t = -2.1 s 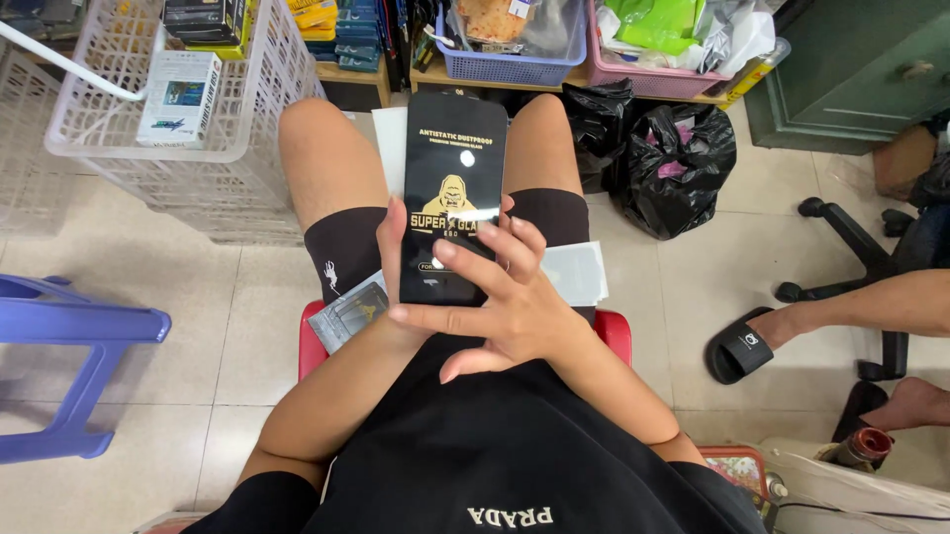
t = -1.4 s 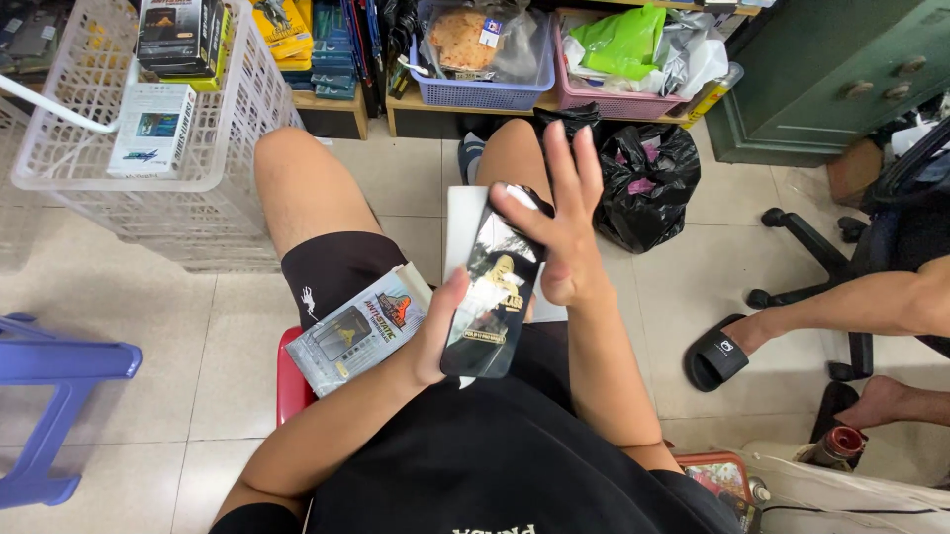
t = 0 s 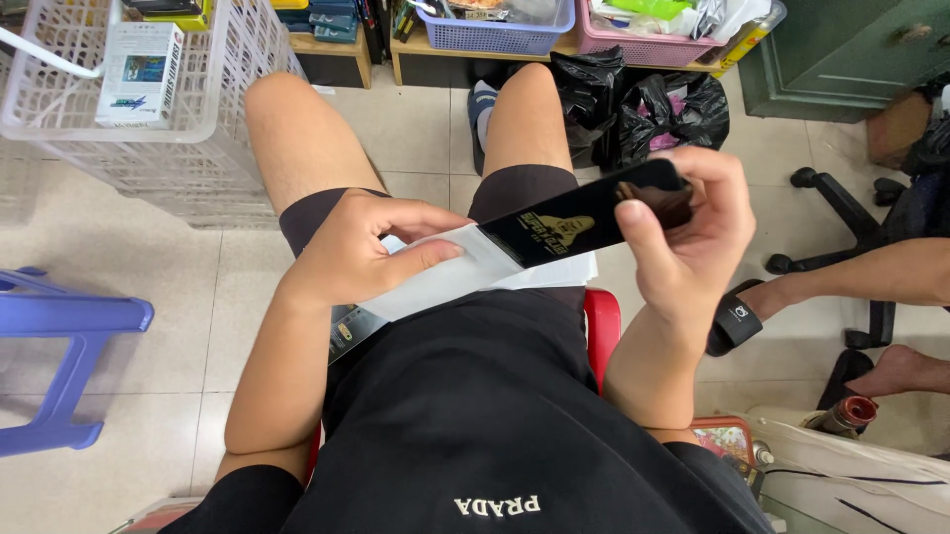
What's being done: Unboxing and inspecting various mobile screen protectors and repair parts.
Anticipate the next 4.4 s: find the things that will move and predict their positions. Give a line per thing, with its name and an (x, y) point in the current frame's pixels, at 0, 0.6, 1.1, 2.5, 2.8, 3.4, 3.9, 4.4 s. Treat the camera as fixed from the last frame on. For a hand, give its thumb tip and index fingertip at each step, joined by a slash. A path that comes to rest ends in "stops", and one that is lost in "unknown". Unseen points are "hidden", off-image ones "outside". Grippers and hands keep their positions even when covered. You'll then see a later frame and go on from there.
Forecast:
white translucent sleeve: (442, 273) (482, 247) (555, 228) hidden hidden hidden hidden hidden
white translucent sleeve: (552, 273) (552, 273) (552, 273) (552, 273) (542, 244) (579, 224) (552, 226) (512, 260)
printed screen protector box: (349, 329) (349, 329) (390, 293) (424, 278) (408, 283) (392, 287) (355, 284) (355, 284)
left hand: (453, 254)/(467, 226) (485, 226)/(489, 206) (420, 312)/(420, 237) (449, 302)/(455, 194) (436, 308)/(429, 207) (429, 286)/(420, 209) (513, 286)/(549, 206) (496, 323)/(515, 253)
right hand: (633, 199)/(683, 173) (476, 258)/(505, 200) (580, 210)/(609, 193) (529, 249)/(532, 194) (583, 261)/(612, 212) (623, 227)/(626, 222) (575, 225)/(600, 192) (535, 248)/(541, 241)

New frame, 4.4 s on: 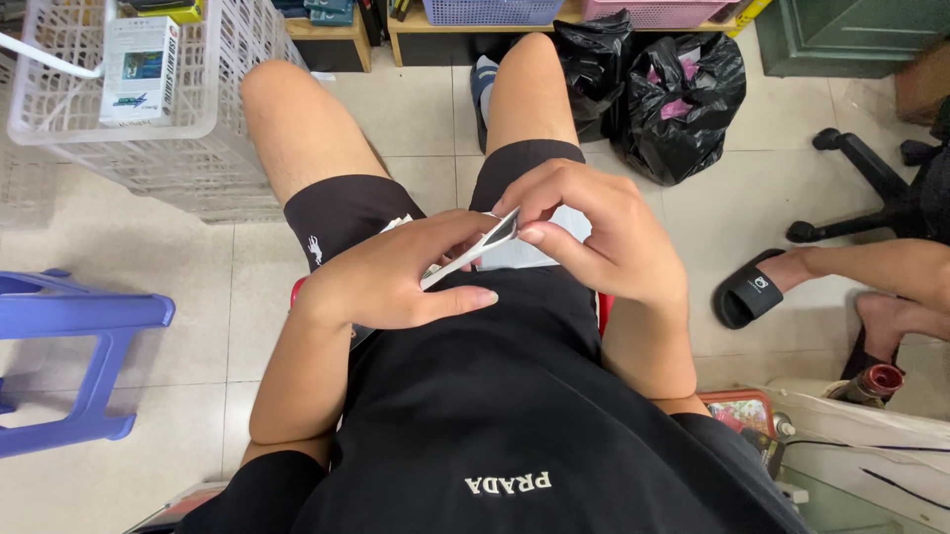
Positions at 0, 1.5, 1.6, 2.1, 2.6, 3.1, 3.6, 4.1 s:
black glass screen protector with gold print: (502, 228) (504, 222) (502, 222) (469, 176) (430, 188) (440, 192) (523, 264) (541, 269)
white translucent sleeve: (469, 254) (452, 213) (449, 213) (387, 161) (329, 163) (331, 187) (464, 244) (500, 295)
left hand: (487, 313)/(504, 241) (454, 251)/(541, 205) (450, 244)/(538, 213) (402, 213)/(518, 186) (355, 182)/(467, 159) (377, 201)/(474, 176) (475, 247)/(548, 272) (495, 276)/(529, 252)
right hand: (520, 236)/(526, 229) (566, 142)/(562, 143) (562, 145)/(556, 138) (560, 228)/(582, 143) (440, 386)/(390, 317) (467, 377)/(410, 279) (610, 226)/(548, 107) (579, 249)/(578, 238)

